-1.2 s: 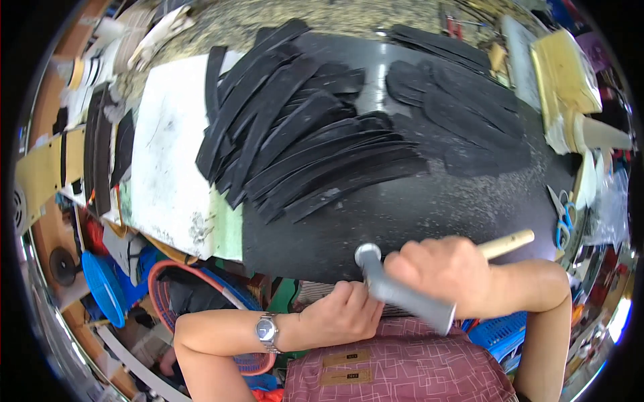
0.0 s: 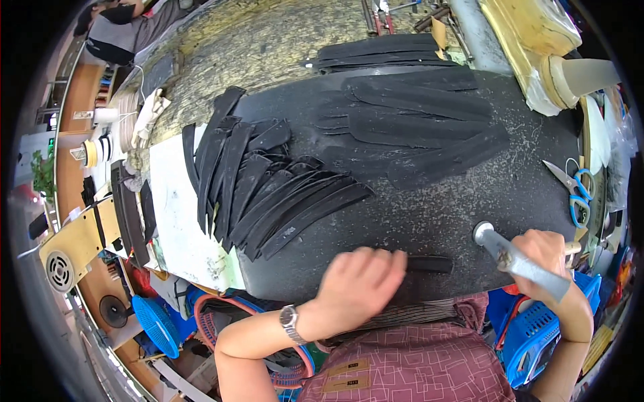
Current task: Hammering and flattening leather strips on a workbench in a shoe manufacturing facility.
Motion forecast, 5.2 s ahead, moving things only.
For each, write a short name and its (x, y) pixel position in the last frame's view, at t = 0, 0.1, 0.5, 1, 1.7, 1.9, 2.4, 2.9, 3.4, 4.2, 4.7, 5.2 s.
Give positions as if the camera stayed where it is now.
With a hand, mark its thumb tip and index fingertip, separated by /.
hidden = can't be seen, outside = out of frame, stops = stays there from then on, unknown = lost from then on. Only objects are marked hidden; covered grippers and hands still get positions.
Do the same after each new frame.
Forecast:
steel hammer with wooden handle: (519, 262) (527, 255) (548, 214) (564, 234) (512, 294) (514, 293) (511, 293) (506, 304) (506, 305) (528, 280) (515, 288) (492, 294)
black leather strip: (394, 264) (355, 218) (277, 190) stops
black leather strip: (421, 131) (421, 131) (421, 131) (455, 264) (438, 265) (437, 263) (466, 255) (472, 259) (476, 265) (485, 257) (481, 258) (452, 261)
left hand: (395, 276)/(402, 255) (356, 239)/(346, 226) (408, 184)/(403, 163) (452, 282)/(468, 253) (422, 267)/(427, 260) (416, 271)/(424, 265) (455, 263)/(467, 226) (453, 265)/(461, 245) (459, 268)/(467, 248) (461, 263)/(476, 247) (450, 272)/(470, 251) (417, 284)/(438, 263)
right hand: (504, 265)/(509, 250) (505, 260)/(514, 244) (523, 221)/(533, 205) (543, 240)/(550, 228) (503, 296)/(508, 279) (502, 295)/(509, 279) (500, 296)/(508, 279) (503, 302)/(507, 285) (502, 300)/(506, 285) (522, 289)/(523, 261) (519, 281)/(518, 261) (496, 287)/(494, 267)

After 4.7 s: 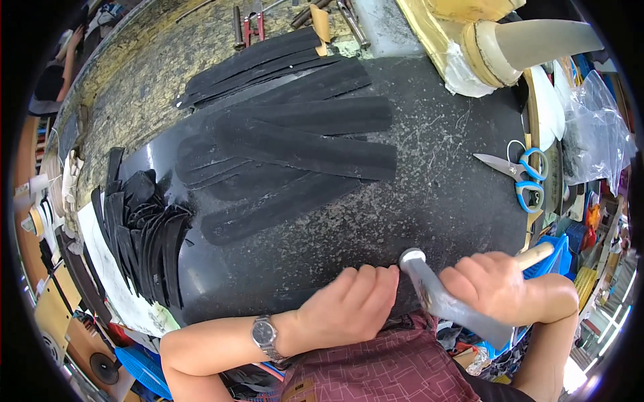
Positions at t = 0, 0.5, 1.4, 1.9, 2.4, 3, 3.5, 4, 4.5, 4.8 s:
steel hammer with wooden handle: (453, 303) (424, 315) (371, 335) (334, 348) (349, 284) (417, 336) (413, 316) (401, 316) (393, 320) (390, 315)
black leather strip: (399, 283) (370, 292) (316, 303) (310, 306) (308, 310) (334, 323) (339, 324) (337, 325) (338, 335) (332, 326)
left hand: (372, 297)/(389, 272) (339, 315)/(355, 291) (288, 331)/(288, 307) (286, 332)/(282, 313) (294, 319)/(284, 310) (336, 294)/(350, 264) (328, 306)/(336, 282) (323, 308)/(334, 290) (328, 314)/(327, 293) (329, 309)/(324, 293)
right hand: (457, 292)/(451, 274) (428, 305)/(420, 288) (378, 329)/(358, 313) (342, 338)/(323, 326) (332, 291)/(322, 278) (408, 337)/(399, 319) (405, 315)/(391, 292) (400, 311)/(387, 292) (400, 316)/(377, 293) (396, 311)/(376, 290)

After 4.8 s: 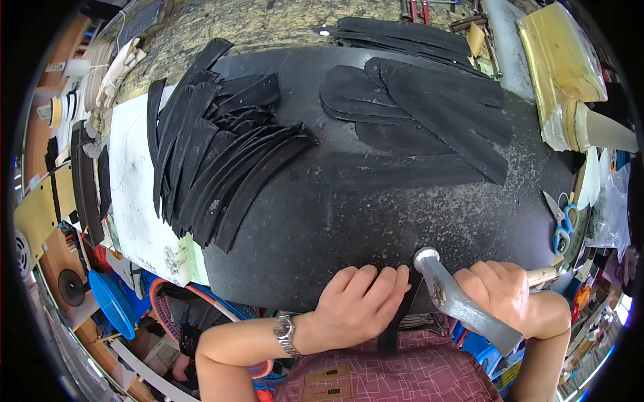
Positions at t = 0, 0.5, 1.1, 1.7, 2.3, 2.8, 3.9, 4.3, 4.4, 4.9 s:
steel hammer with wooden handle: (461, 304) (457, 310) (490, 322) (487, 322) (480, 316) (466, 326) (421, 334) (417, 337) (411, 336) (415, 315)
black leather strip: (401, 307) (398, 326) (457, 294) (450, 295) (437, 294) (423, 299) (380, 299) (378, 298) (375, 298) (359, 299)
left hand: (400, 290)/(405, 272) (401, 292)/(406, 275) (437, 288)/(459, 277) (423, 302)/(441, 282) (411, 309)/(423, 286) (388, 314)/(400, 289) (347, 322)/(352, 298) (346, 316)/(349, 301) (345, 319)/(348, 301) (359, 313)/(344, 322)
right hand: (462, 302)/(458, 277) (465, 308)/(461, 283) (489, 316)/(493, 302) (484, 313)/(491, 303) (482, 312)/(483, 295) (469, 314)/(469, 298) (425, 322)/(419, 306) (422, 325)/(412, 309) (418, 325)/(408, 309) (418, 311)/(411, 294)

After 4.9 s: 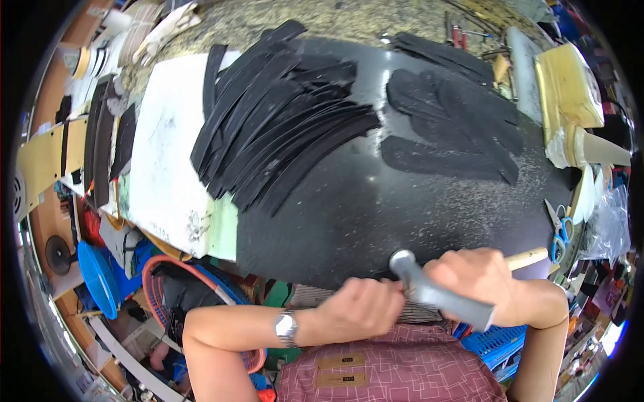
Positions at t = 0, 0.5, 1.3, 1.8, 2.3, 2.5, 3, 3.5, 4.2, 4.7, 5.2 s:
steel hammer with wooden handle: (439, 293) (534, 241) (480, 324) (486, 319) (480, 318) (475, 315) (459, 318) (435, 315) (404, 307) (440, 284) (483, 317)
black leather strip: (387, 278) (319, 165) stops
black leather strip: (481, 126) (476, 143) (435, 276) (419, 270) (417, 273) (418, 274) (414, 280) (387, 285) (360, 282) (377, 281) (405, 295)
left hand: (382, 295)/(368, 304) (483, 153)/(496, 137) (444, 285)/(466, 271) (433, 294)/(453, 280) (415, 298)/(430, 279) (409, 299)/(420, 280) (385, 299)/(393, 279) (353, 296)/(364, 274) (339, 293)/(351, 272) (354, 283)/(362, 260) (370, 284)/(391, 278)
right hand: (440, 292)/(437, 272) (511, 243)/(521, 233) (480, 319)/(485, 304) (488, 316)/(494, 299) (479, 315)/(484, 303) (476, 313)/(479, 296) (461, 310)/(463, 293) (445, 307)/(440, 287) (415, 299)/(408, 278) (433, 289)/(425, 263) (464, 318)/(473, 300)

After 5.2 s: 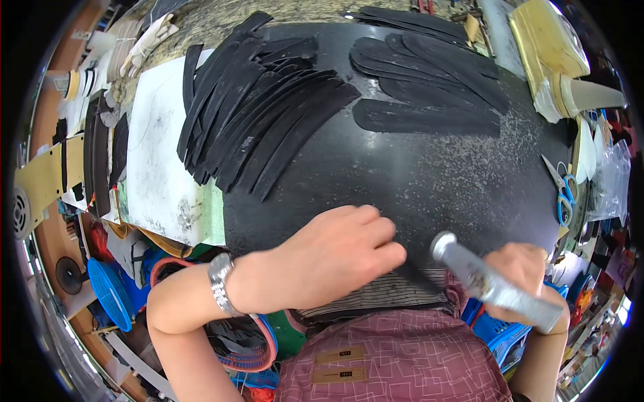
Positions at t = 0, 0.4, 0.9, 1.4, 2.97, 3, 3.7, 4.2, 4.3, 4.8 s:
steel hammer with wooden handle: (493, 286) (487, 282) (466, 290) (488, 278) (467, 266) (465, 274) (499, 292) stops
black leather strip: (402, 263) (411, 260) (414, 262) (429, 266) (426, 261) (425, 262) (457, 209) (431, 221) (428, 222) (433, 217)
left hand: (364, 254)/(385, 245) (416, 243)/(436, 233) (410, 248)/(436, 228) (406, 259)/(420, 234) (405, 259)/(413, 243) (405, 259)/(414, 242) (446, 179)/(473, 160) (412, 229)/(441, 214) (409, 236)/(434, 222) (389, 218)/(416, 193)
right hand: (472, 290)/(479, 267) (483, 280)/(488, 256) (467, 283)/(470, 264) (483, 274)/(480, 250) (472, 268)/(464, 242) (472, 272)/(465, 248) (499, 290)/(502, 274) stops

